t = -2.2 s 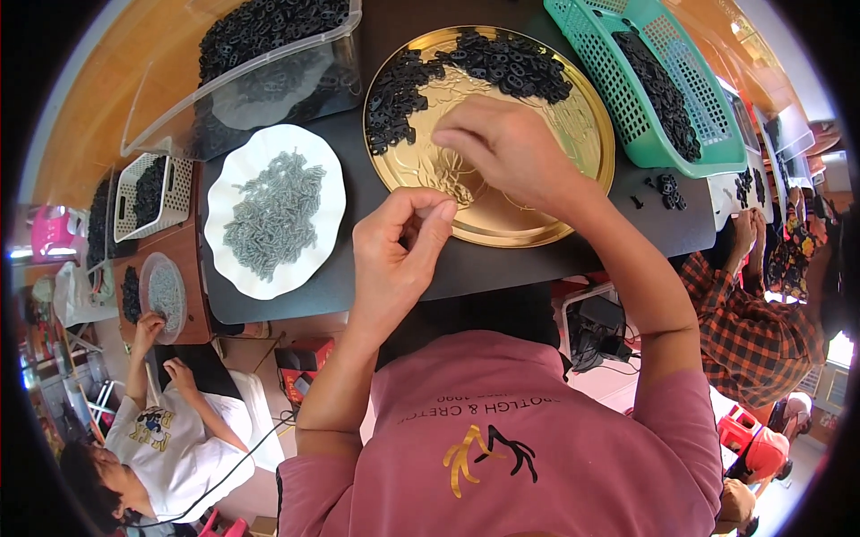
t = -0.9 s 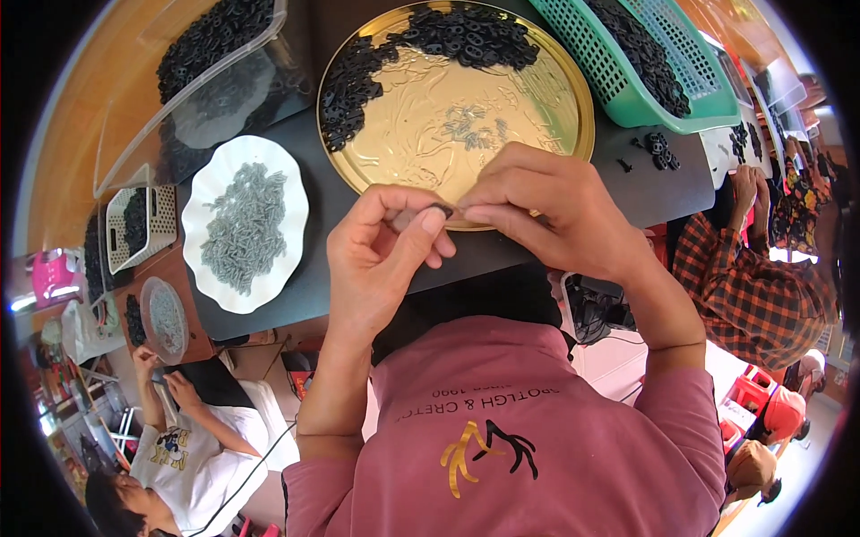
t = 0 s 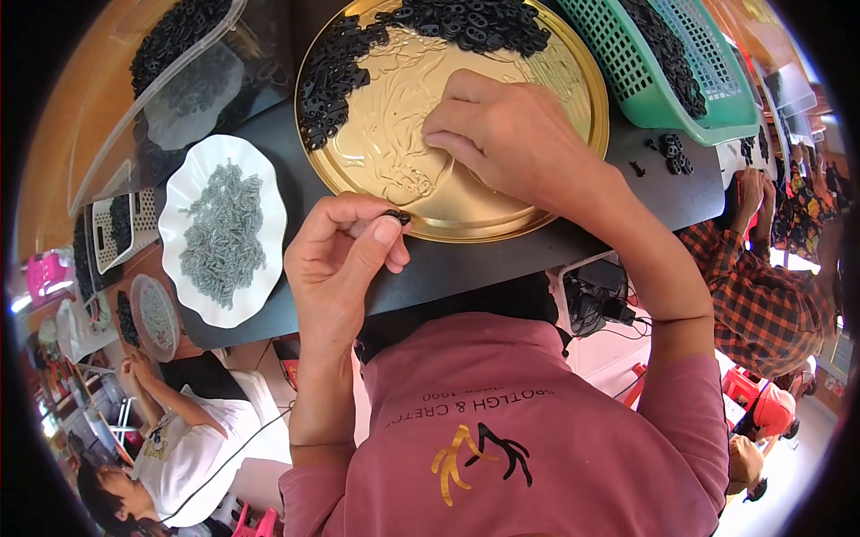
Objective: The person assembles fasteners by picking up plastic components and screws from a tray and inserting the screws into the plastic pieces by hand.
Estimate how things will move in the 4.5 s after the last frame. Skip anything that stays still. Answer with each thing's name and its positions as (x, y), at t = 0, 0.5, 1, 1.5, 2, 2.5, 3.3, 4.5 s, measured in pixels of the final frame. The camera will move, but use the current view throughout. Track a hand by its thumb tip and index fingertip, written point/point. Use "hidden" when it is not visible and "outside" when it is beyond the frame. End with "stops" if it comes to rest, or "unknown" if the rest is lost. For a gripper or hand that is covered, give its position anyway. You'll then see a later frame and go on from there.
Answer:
small black plastic insert: (398, 216) (396, 211) (411, 189) (434, 188) (435, 191) (433, 190) (424, 182) (409, 167)
small metal spring: hidden hidden (436, 146) (438, 163) (440, 180) hidden hidden hidden
left hand: (388, 225)/(385, 210) (384, 216)/(384, 203) (396, 197)/(400, 183) (421, 200)/(422, 184) (424, 200)/(426, 187) (424, 198)/(427, 189) (410, 184)/(419, 176) (398, 172)/(402, 168)
right hand: (445, 140)/(446, 133) (439, 129)/(441, 114) (451, 158)/(438, 141) (452, 174)/(449, 173) (447, 176)/(450, 167) (442, 180)/(456, 168) (454, 168)/(463, 157) (456, 43)/(452, 31)

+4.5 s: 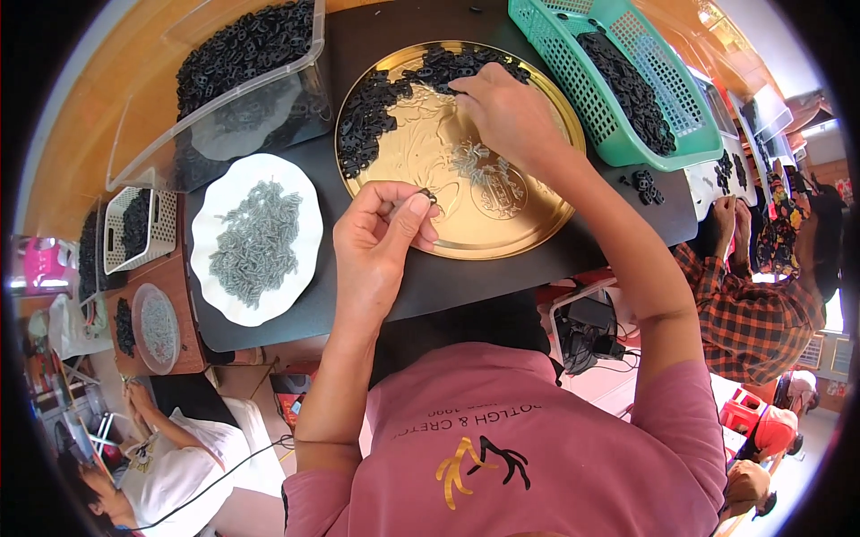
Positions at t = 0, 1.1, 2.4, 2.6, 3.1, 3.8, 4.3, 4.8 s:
small black plastic insert: (427, 196) hidden (435, 203) (434, 201) (429, 198) (451, 221) (461, 220) (460, 219)
black oval plastic housing: hidden hidden hidden hidden (415, 96) (465, 174) (476, 177) (480, 197)
right hand: (463, 101)/(460, 91) (443, 122)/(442, 110) (427, 98)/(435, 94) (420, 90)/(425, 85) (422, 99)/(425, 88) (479, 181)/(474, 159) (493, 193)/(489, 171) (495, 209)/(490, 188)

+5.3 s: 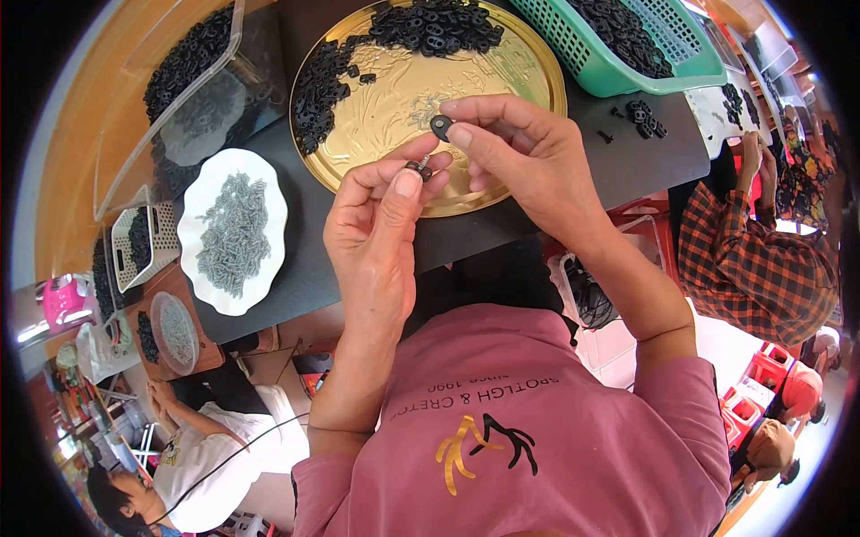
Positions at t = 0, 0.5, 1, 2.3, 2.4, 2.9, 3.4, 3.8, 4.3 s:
small black plastic insert: (418, 170) (419, 167) (381, 143) (398, 176) (406, 177) (440, 182) (416, 168) (414, 162) (405, 138)
black oval plastic housing: (442, 128) (436, 137) (414, 205) (421, 142) (424, 143) (439, 144) (434, 145) (428, 149) (434, 142)
small metal spring: (426, 160) (426, 157) hidden (403, 166) (412, 166) (416, 162) (420, 157) (420, 152) hidden
left hand: (406, 176)/(410, 162) (408, 177)/(408, 163) (370, 157)/(377, 146) (388, 184)/(388, 172) (395, 184)/(396, 172) (435, 195)/(429, 181) (402, 176)/(409, 164) (404, 172)/(409, 159) (390, 144)/(407, 129)
right hand: (458, 136)/(447, 118) (450, 152)/(436, 134) (428, 133)/(415, 115) (444, 139)/(424, 140) (446, 137)/(426, 131) (461, 141)/(438, 128) (456, 150)/(452, 131) (443, 159)/(440, 135) (453, 152)/(451, 127)

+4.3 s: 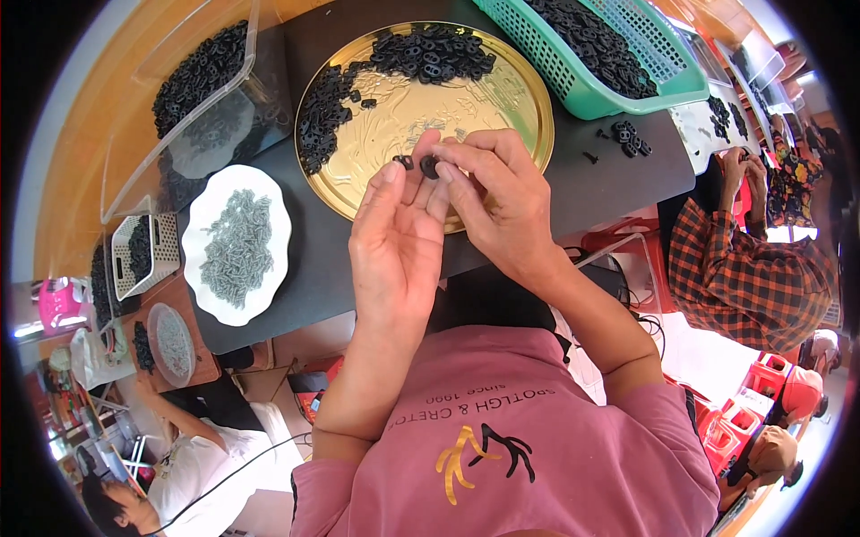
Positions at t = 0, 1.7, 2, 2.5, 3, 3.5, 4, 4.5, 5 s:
small black plastic insert: (403, 162) (426, 171) (422, 171) (423, 173) (396, 179) (445, 200) (444, 189) stops
black oval plastic housing: (430, 166) (449, 156) (448, 174) (446, 194) (449, 189) (465, 166) (453, 169) (445, 182) (441, 180)
left hand: (390, 168)/(405, 154) (408, 177)/(422, 167) (406, 173)/(425, 163) (405, 175)/(426, 166) (376, 180)/(394, 170) (432, 204)/(433, 196) (432, 190)/(433, 186) stops
right hand: (447, 175)/(445, 152) (462, 169)/(455, 145) (465, 177)/(454, 159) (458, 205)/(451, 184) (462, 203)/(472, 184) (482, 173)/(475, 163) (471, 172)/(471, 169) (465, 182)/(466, 176) (462, 191)/(463, 178)

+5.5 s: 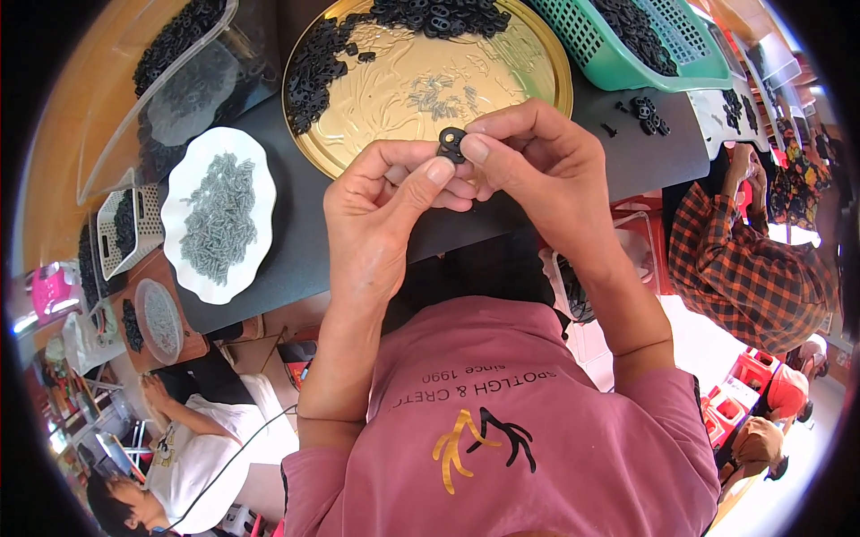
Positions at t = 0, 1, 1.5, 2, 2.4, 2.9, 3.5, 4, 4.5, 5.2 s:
black oval plastic housing: (453, 142) (445, 180) (438, 187) (445, 192) (436, 186) outside hidden hidden hidden hidden
small black plastic insert: (367, 56) (367, 56) (367, 56) (367, 56) (367, 56) (367, 56) (367, 56) (371, 74) (377, 94) (421, 181)
left hand: (441, 162)/(440, 149) (460, 201)/(446, 164) (454, 203)/(436, 175) (459, 208)/(442, 177) (450, 204)/(436, 169) (429, 184)/(429, 157) (364, 155)/(365, 129) (365, 152)/(361, 129) (353, 134)/(356, 114) (414, 191)/(413, 179)
right hand: (476, 147)/(476, 139) (453, 166)/(468, 195) (449, 172)/(458, 198) (461, 174)/(462, 202) (459, 185)/(453, 201) outside (384, 58)/(388, 52) (379, 53)/(393, 48) (392, 88)/(399, 87) (474, 168)/(477, 161)

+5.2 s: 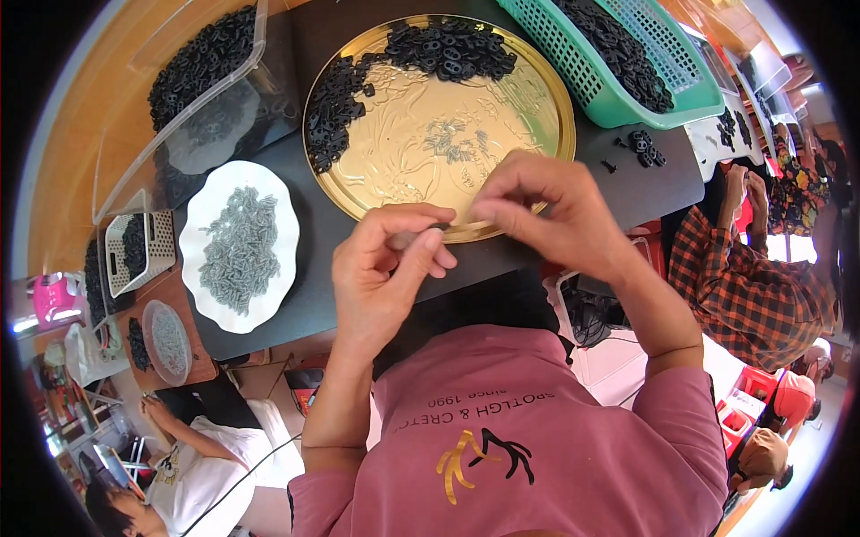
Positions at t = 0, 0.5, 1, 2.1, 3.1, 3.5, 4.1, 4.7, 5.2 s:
small black plastic insert: (439, 226) (395, 216) (398, 217) (402, 218) (399, 228) (410, 220) (428, 208) (417, 205) (396, 205)
left hand: (433, 234)/(431, 223) (391, 225)/(386, 211) (393, 226)/(386, 211) (396, 228)/(392, 211) (394, 235)/(392, 220) unknown
right hand: (487, 212)/(489, 205) (521, 146)/(522, 138) (510, 168)/(503, 159) (491, 177)/(498, 169) (503, 159)/(509, 158) (482, 163)/(493, 158) (489, 170)/(490, 163) (494, 153)/(502, 146) (497, 168)/(506, 165)

